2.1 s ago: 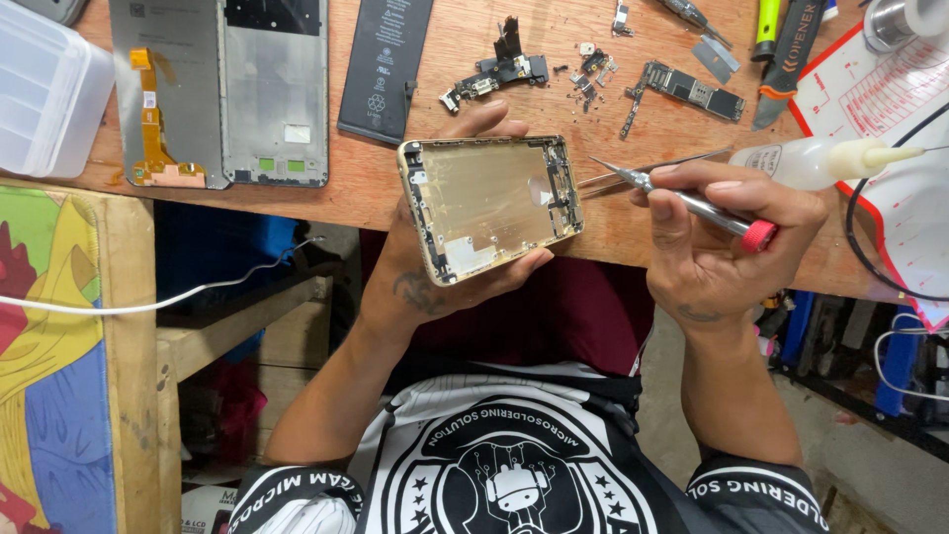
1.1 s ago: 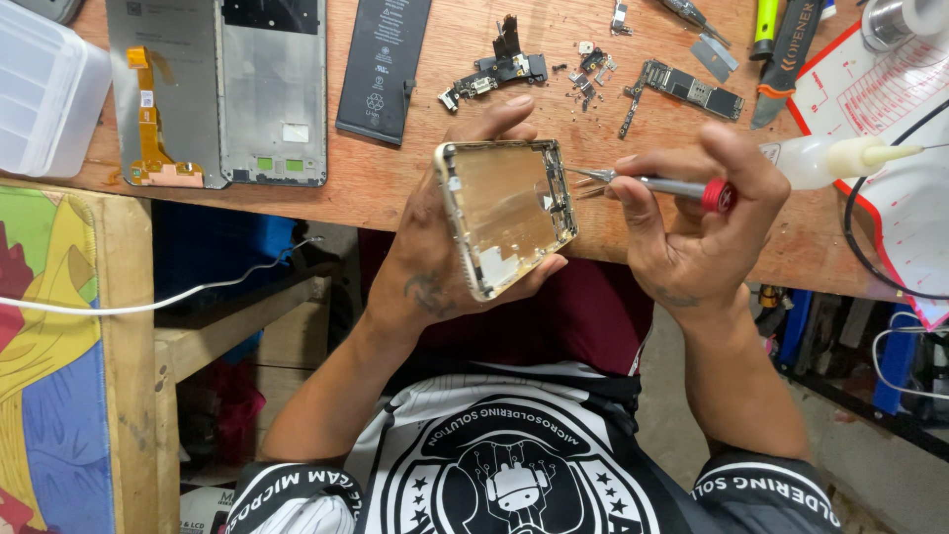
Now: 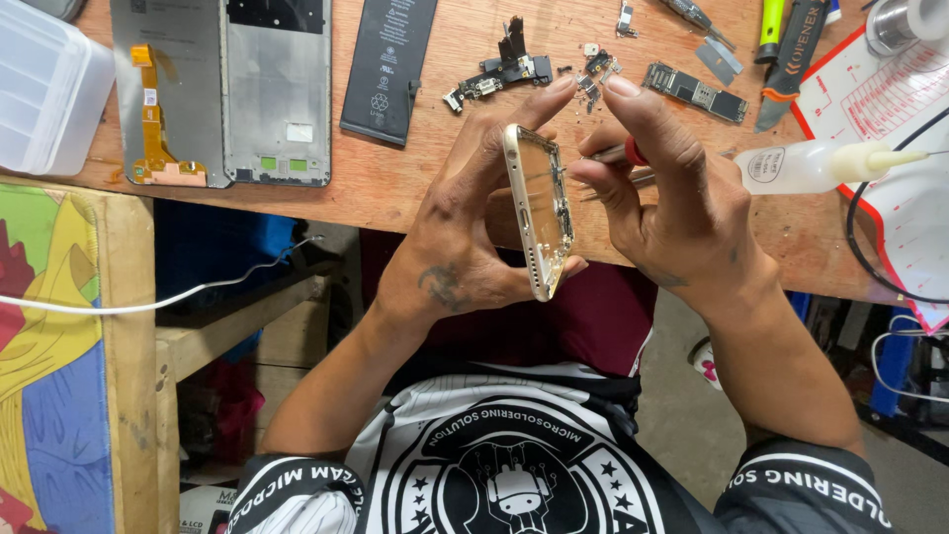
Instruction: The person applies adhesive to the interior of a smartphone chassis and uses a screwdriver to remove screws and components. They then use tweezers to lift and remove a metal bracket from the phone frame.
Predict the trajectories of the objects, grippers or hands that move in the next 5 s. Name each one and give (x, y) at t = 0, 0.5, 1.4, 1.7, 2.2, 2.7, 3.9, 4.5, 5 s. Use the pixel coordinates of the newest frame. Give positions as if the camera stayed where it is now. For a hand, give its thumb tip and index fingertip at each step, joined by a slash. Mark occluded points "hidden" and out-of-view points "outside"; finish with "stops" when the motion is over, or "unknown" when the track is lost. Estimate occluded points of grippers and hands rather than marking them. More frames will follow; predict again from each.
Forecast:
gold smartphone chassis: (540, 211) (547, 210) (540, 209) (542, 209) (541, 213) (539, 212) (537, 206) (536, 208) (506, 214)
silver screwdriver with red cap: (609, 154) (607, 153) (601, 151) (603, 152) (598, 153) (584, 165) (590, 151) (598, 150) (670, 126)
left hand: (586, 281)/(562, 114) (589, 279)/(569, 114) (586, 276)/(559, 101) (587, 272)/(560, 111) (586, 276)/(561, 116) (584, 276)/(562, 103) (582, 271)/(549, 107) (585, 268)/(552, 107) (562, 268)/(519, 134)
right hand: (574, 163)/(622, 96) (553, 161)/(559, 113) (570, 178)/(578, 118) (583, 148)/(605, 109) (576, 153)/(592, 107) (566, 169)/(576, 129) (575, 159)/(575, 113) (586, 157)/(607, 98) (649, 134)/(708, 91)

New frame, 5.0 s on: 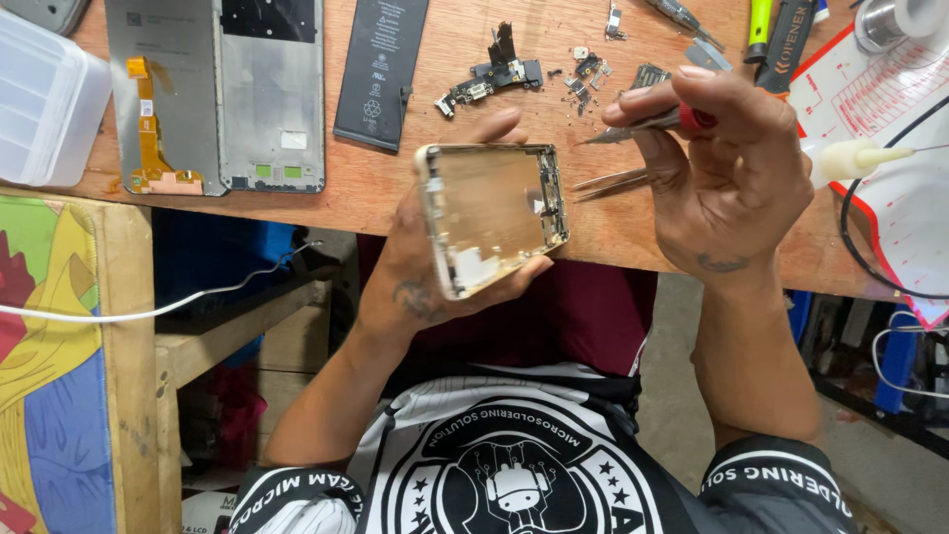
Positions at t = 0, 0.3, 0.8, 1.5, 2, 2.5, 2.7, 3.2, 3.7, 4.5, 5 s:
gold smartphone chassis: (494, 217) (476, 219) (478, 195) (507, 204) (515, 195) (510, 205) (515, 212) (512, 211) (510, 209) stops
silver screwdriver with red cap: (652, 126) (657, 147) (665, 189) (686, 186) (699, 174) (631, 197) (632, 200) (616, 204) (613, 202) (596, 199) (607, 192)
left hand: (551, 269)/(503, 137) (531, 269)/(486, 140) (483, 240)/(368, 99) (509, 277)/(440, 158) (509, 251)/(430, 179) (446, 244)/(447, 171) (440, 251)/(461, 188) (452, 237)/(464, 188) (452, 235)/(463, 186) stops
right hand: (634, 134)/(688, 90) (642, 148)/(698, 108) (656, 194)/(686, 186) (671, 193)/(707, 185) (655, 162)/(726, 141) (615, 190)/(652, 182) (614, 195)/(650, 187) (608, 199)/(640, 194) (603, 198)/(635, 196) (592, 198)/(605, 204) (607, 201)/(621, 179)

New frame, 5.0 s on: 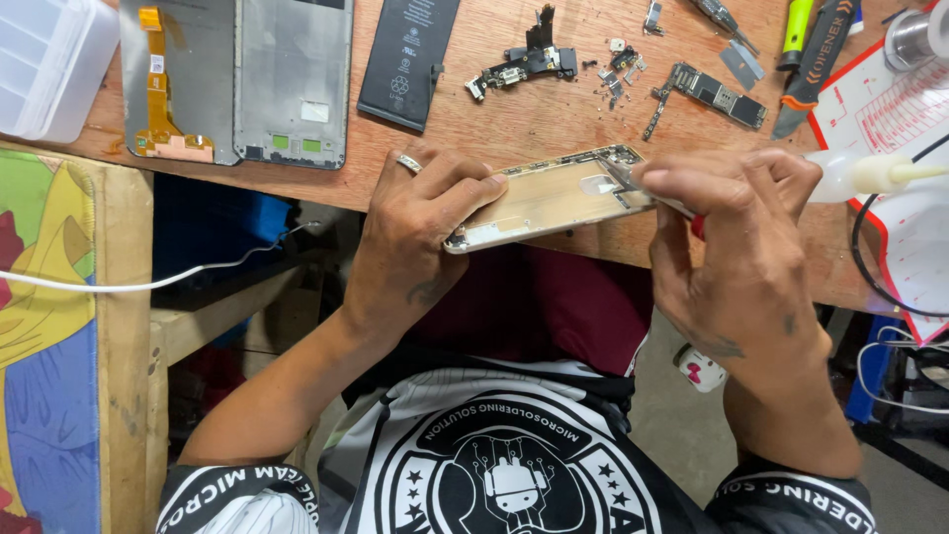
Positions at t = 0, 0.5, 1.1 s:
silver screwdriver with red cap: (652, 193) (669, 182) (666, 182)
right hand: (649, 202)/(673, 181) (645, 189)/(686, 158) (642, 197)/(685, 158)

